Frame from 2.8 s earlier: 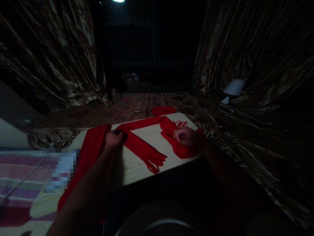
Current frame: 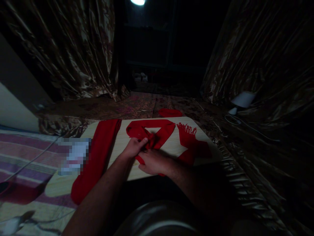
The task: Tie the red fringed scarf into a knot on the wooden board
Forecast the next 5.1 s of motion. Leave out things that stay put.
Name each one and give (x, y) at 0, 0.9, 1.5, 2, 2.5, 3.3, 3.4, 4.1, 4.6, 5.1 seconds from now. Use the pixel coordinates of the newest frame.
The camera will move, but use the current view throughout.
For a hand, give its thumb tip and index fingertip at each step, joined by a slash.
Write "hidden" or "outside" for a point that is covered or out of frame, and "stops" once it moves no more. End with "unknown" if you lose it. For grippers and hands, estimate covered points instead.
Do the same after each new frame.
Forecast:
red fringed scarf: (158, 140) (158, 145) (154, 144) (153, 144) (154, 143) (154, 143) (154, 144) (159, 142) stops
left hand: (148, 139)/(147, 144) (146, 133)/(146, 133) (145, 133)/(141, 131) (145, 134)/(140, 132) (145, 133)/(138, 125) (145, 133)/(139, 132) (145, 133)/(141, 131) (155, 144)/(156, 135) stops
right hand: (140, 166)/(140, 159) (166, 127)/(165, 129) (160, 130)/(164, 127) (161, 130)/(166, 125) (162, 130)/(166, 121) (164, 129)/(168, 128) (166, 129)/(167, 128) (157, 130)/(159, 126) (156, 131)/(157, 126) (159, 131)/(158, 131)

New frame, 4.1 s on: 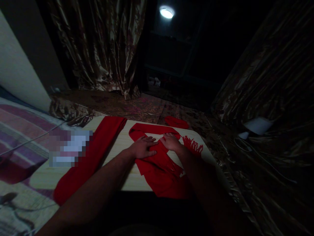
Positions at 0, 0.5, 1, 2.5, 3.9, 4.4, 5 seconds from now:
red fringed scarf: (159, 151) (160, 151) (160, 152) (161, 150) (164, 147) stops
left hand: (156, 154)/(159, 143) (156, 152)/(157, 141) (156, 153)/(159, 143) (155, 148)/(155, 142) (155, 145)/(153, 145) (156, 149)/(156, 145) (156, 146)/(156, 149)
right hand: (161, 139)/(163, 134) (159, 140)/(161, 134) (162, 140)/(161, 140) (176, 143)/(172, 141) (189, 146)/(188, 140) (187, 148)/(185, 143) (214, 142)/(213, 141)

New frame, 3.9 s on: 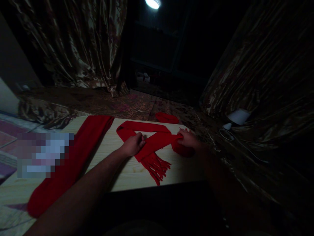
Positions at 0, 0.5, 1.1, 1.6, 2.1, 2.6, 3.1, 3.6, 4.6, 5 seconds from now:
left hand: (145, 142)/(143, 141) (146, 145)/(146, 142) (146, 143)/(147, 146) (147, 143)/(146, 143) (144, 147)/(145, 145) (143, 162)/(148, 146) (140, 161)/(147, 146) (139, 162)/(147, 146) (144, 161)/(148, 147) (143, 161)/(147, 147)
right hand: (179, 140)/(178, 134) (177, 142)/(175, 137) (201, 134)/(201, 133) (184, 145)/(182, 142) (155, 156)/(154, 155) (161, 149)/(158, 141) (165, 150)/(163, 142) (167, 147)/(165, 145) (184, 149)/(181, 146) (199, 153)/(195, 149)

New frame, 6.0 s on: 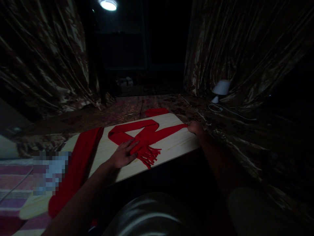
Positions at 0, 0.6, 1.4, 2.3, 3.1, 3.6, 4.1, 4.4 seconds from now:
right hand: (189, 127)/(188, 123) (175, 125)/(173, 125) (175, 124)/(174, 120) (183, 126)/(180, 125) (187, 123)/(185, 125) (188, 124)/(186, 124) (191, 122)/(191, 119) (192, 127)/(188, 123)

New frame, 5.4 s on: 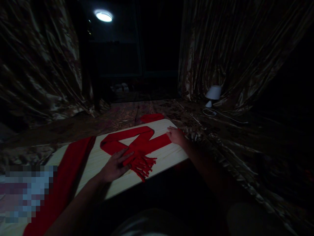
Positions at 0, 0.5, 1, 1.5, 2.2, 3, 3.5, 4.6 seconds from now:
left hand: (130, 165)/(133, 153) (131, 167)/(133, 151) (130, 164)/(131, 149) (130, 164)/(132, 150) (128, 168)/(134, 158) (129, 169)/(135, 158) (128, 169)/(134, 159) (134, 158)/(137, 151)
right hand: (162, 134)/(161, 130) (145, 151)/(140, 145) (141, 160)/(143, 155) (139, 166)/(138, 168) (133, 165)/(137, 155) (159, 139)/(162, 132) unknown

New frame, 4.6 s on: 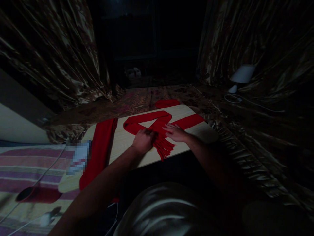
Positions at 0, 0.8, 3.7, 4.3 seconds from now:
red fringed scarf: (158, 129) (160, 126) (145, 128) (144, 127)
right hand: (166, 134)/(162, 128) (170, 134)/(162, 128) (138, 143)/(141, 145) (145, 134)/(143, 115)

